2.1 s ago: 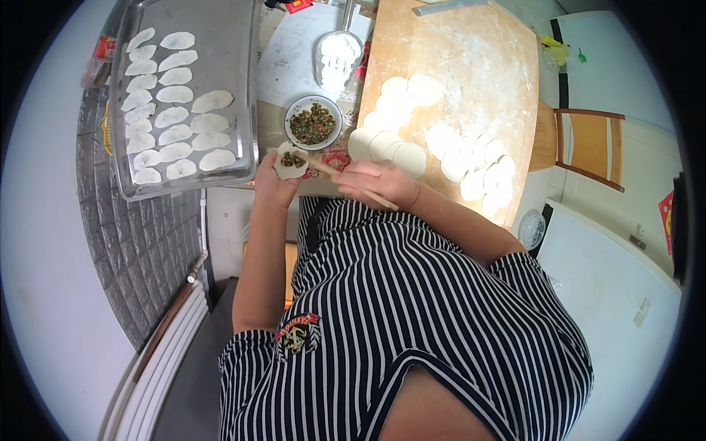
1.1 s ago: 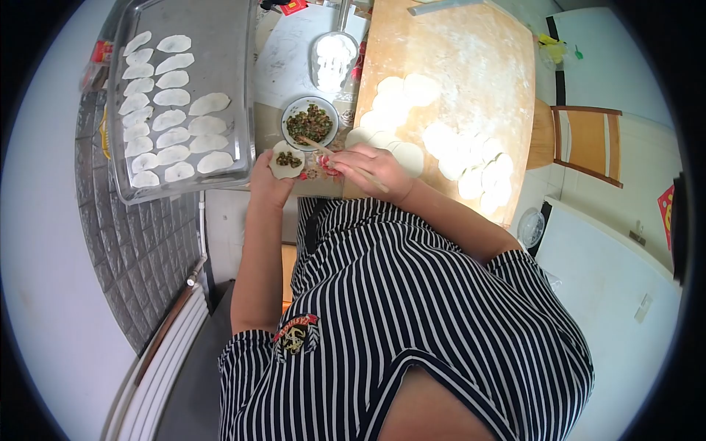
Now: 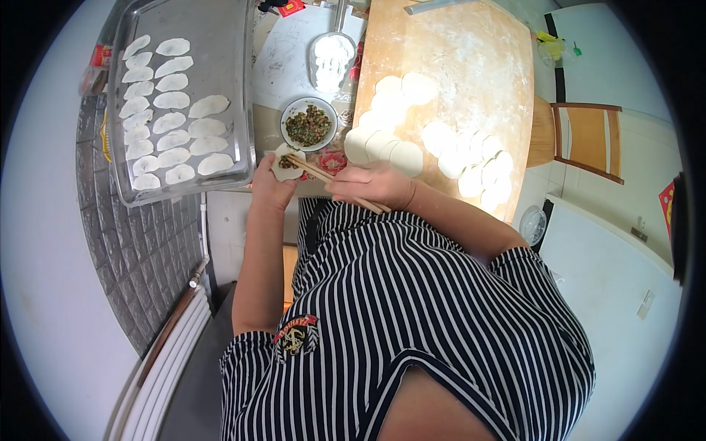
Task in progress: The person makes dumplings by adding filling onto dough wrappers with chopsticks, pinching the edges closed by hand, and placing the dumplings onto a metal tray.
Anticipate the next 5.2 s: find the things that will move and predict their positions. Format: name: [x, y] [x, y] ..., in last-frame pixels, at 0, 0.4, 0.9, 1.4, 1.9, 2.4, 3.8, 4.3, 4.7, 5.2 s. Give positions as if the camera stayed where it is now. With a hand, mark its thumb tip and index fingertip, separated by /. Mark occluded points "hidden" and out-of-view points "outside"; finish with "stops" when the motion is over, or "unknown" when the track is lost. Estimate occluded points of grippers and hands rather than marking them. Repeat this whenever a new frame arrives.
pair of wooden chopsticks: [336, 183] [355, 141] [362, 125] stops
round dumpling wrapper: [288, 163] [283, 164] [271, 170] [277, 198] [281, 193] [305, 161] [399, 224] [440, 216] [372, 198] [289, 178]
left hand: [284, 155]/[286, 148] [270, 157]/[279, 149] [251, 164]/[265, 152] [260, 191]/[270, 181] [261, 186]/[273, 175] [281, 150]/[306, 137] [430, 241]/[432, 179] [417, 187]/[431, 195] [403, 188]/[416, 193] [303, 170]/[326, 184]
right hand: [340, 199]/[334, 187] [360, 160]/[351, 152] [367, 128]/[361, 132] [317, 180]/[308, 176] [305, 194]/[291, 189] [331, 191]/[312, 184] [422, 224]/[437, 212] [448, 276]/[388, 150] [421, 200]/[387, 149] [310, 176]/[276, 130]

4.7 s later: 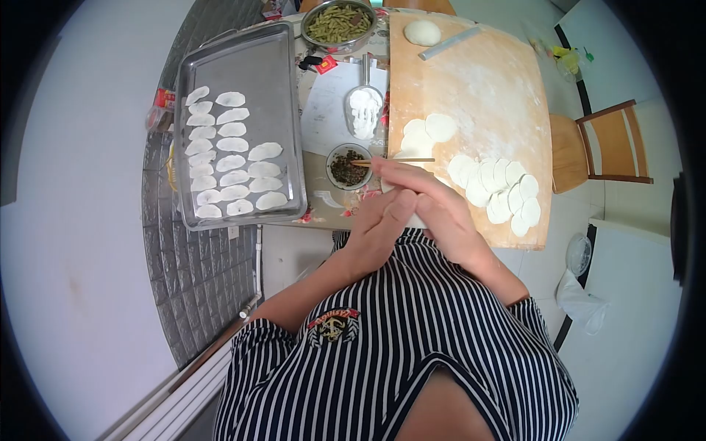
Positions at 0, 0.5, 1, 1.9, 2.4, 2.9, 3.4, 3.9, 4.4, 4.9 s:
round dumpling wrapper: [381, 202] [332, 194] [292, 188] [264, 156] [257, 157] [254, 157] [262, 158] [265, 159] [267, 140] [267, 135]
left hand: [405, 194]/[421, 201] [334, 183]/[353, 197] [275, 163]/[302, 173] [252, 153]/[260, 140] [246, 158]/[256, 147] [239, 150]/[251, 143] [246, 158]/[258, 149] [245, 153]/[261, 155] [256, 134]/[265, 137] [241, 138]/[244, 135]
right hand: [414, 198]/[387, 166] [339, 187]/[317, 159] [277, 165]/[267, 147] [258, 156]/[260, 151] [246, 163]/[253, 157] [251, 155]/[256, 151] [262, 151]/[265, 149] [264, 148]/[267, 150] [283, 156]/[287, 154] [387, 199]/[385, 202]

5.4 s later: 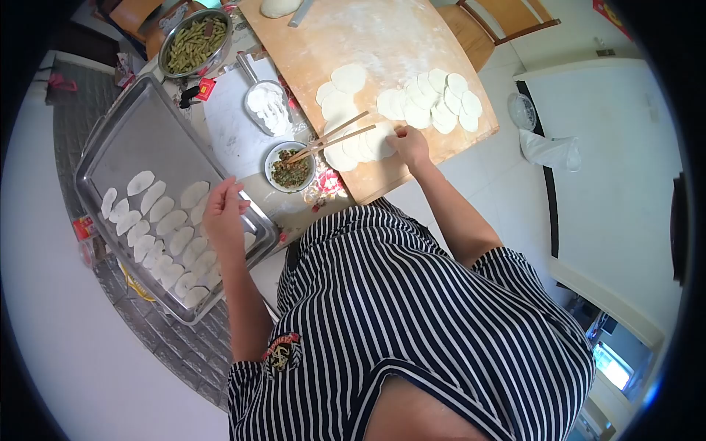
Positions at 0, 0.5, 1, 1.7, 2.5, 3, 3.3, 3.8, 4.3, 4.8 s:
round dumpling wrapper: [383, 140] [392, 157] [314, 209] [278, 247] [270, 238] [269, 220] [269, 209] [277, 188] stops
left hand: [232, 188]/[233, 179] [393, 160]/[398, 136] [314, 214]/[311, 206] [268, 247]/[262, 234] [259, 243]/[258, 232] [255, 228]/[255, 216] [253, 216]/[255, 202] [261, 198]/[265, 177] stops
right hand: [387, 137]/[398, 137] [401, 160]/[399, 152] [328, 146]/[314, 138] [326, 128]/[320, 134] [335, 115]/[327, 125] [339, 111]/[330, 123] [339, 110]/[330, 123] [338, 111]/[326, 125] [331, 123]/[323, 129] [327, 126]/[319, 138]

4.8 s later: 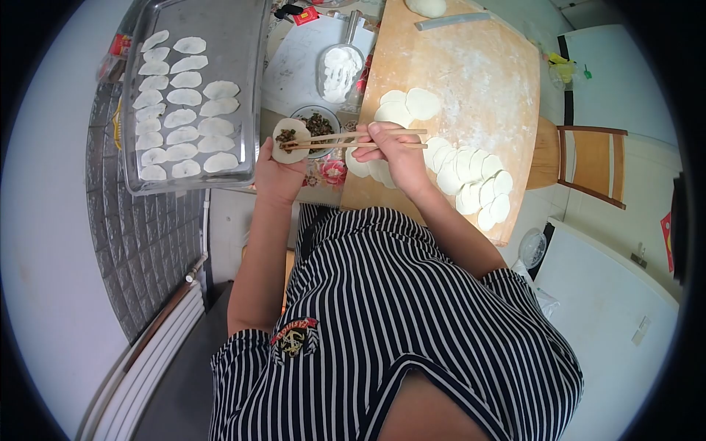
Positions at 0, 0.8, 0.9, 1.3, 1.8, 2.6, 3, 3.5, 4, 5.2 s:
pair of wooden chopsticks: [357, 140] [371, 134] [371, 134] [363, 129] stops
round dumpling wrapper: [290, 140] [285, 144] [285, 144] [285, 144] [333, 154] [365, 180] [380, 191] [397, 225] [424, 216] hidden
left hand: [269, 140]/[287, 124] [265, 144]/[284, 126] [265, 144]/[283, 127] [260, 141]/[282, 122] [298, 137]/[341, 126] [338, 153]/[376, 146] [401, 215]/[400, 167] [427, 236]/[424, 164] [412, 225]/[426, 198] [387, 172]/[392, 190]
right hand: [374, 124]/[359, 129] [399, 116]/[381, 120] [401, 117]/[382, 120] [369, 119]/[361, 122] [360, 176]/[349, 165] [385, 207]/[369, 201] [394, 200]/[393, 189] [419, 224]/[426, 209] [439, 310]/[398, 132] [398, 182]/[370, 149]

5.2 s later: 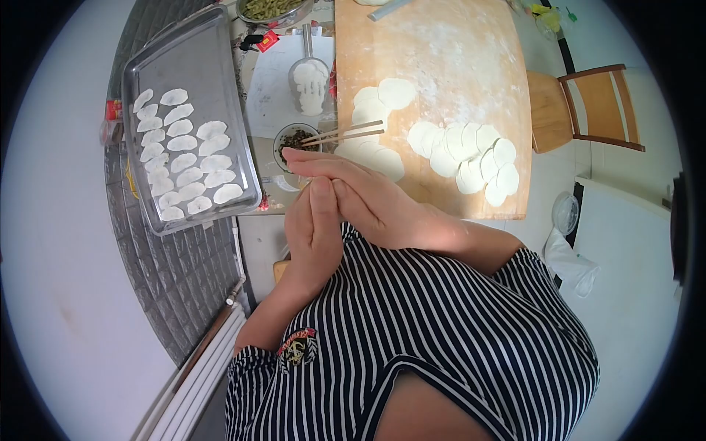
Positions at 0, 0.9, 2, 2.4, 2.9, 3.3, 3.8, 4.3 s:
round dumpling wrapper: hidden [323, 174] [259, 153] [233, 159] [223, 167] [225, 164] [216, 111] [209, 112]
left hand: [316, 181]/[340, 194] [318, 161]/[331, 147] [246, 159]/[253, 143] [206, 157]/[221, 152] [203, 163]/[215, 157] [199, 161]/[212, 155] [196, 109]/[198, 107] [214, 134]/[219, 131]
right hand: [334, 187]/[298, 165] [326, 177]/[317, 173] [255, 152]/[257, 150] [221, 155]/[227, 151] [205, 164]/[213, 166] [219, 163]/[226, 155] [302, 170]/[303, 167] [395, 166]/[409, 172]

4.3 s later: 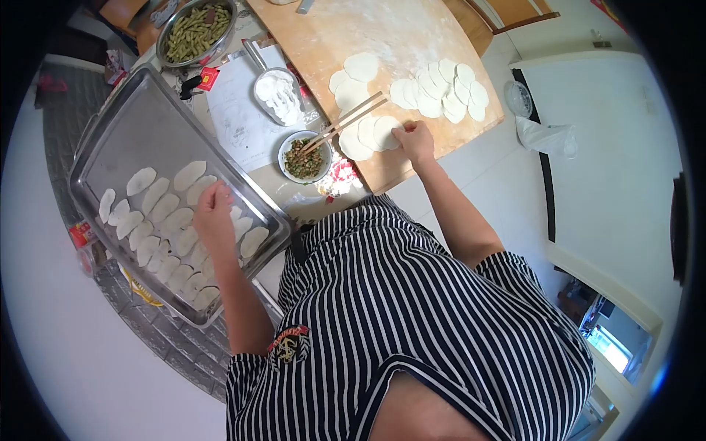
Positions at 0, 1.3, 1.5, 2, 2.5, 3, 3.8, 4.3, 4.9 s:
pair of wooden chopsticks: [344, 122] [338, 128] [341, 129] [341, 126] [358, 137] [365, 132] [340, 127] hidden hidden
round dumpling wrapper: [386, 133] [288, 224] [297, 228] [298, 223] [306, 180] [300, 182] [279, 182] [332, 150] [374, 141]
left hand: [218, 187]/[219, 183] [273, 219]/[276, 208] [283, 224]/[285, 215] [285, 218]/[287, 208] [288, 184]/[300, 163] [282, 190]/[289, 166] [258, 191]/[265, 167] [303, 149]/[321, 123] [350, 134]/[370, 116]
right hand: [394, 130]/[406, 130] [343, 122]/[337, 125] [344, 117]/[337, 122] [345, 108]/[338, 120] [373, 107]/[362, 125] [383, 101]/[369, 118] [344, 115]/[339, 120] [368, 149]/[347, 128] [409, 156]/[398, 152]

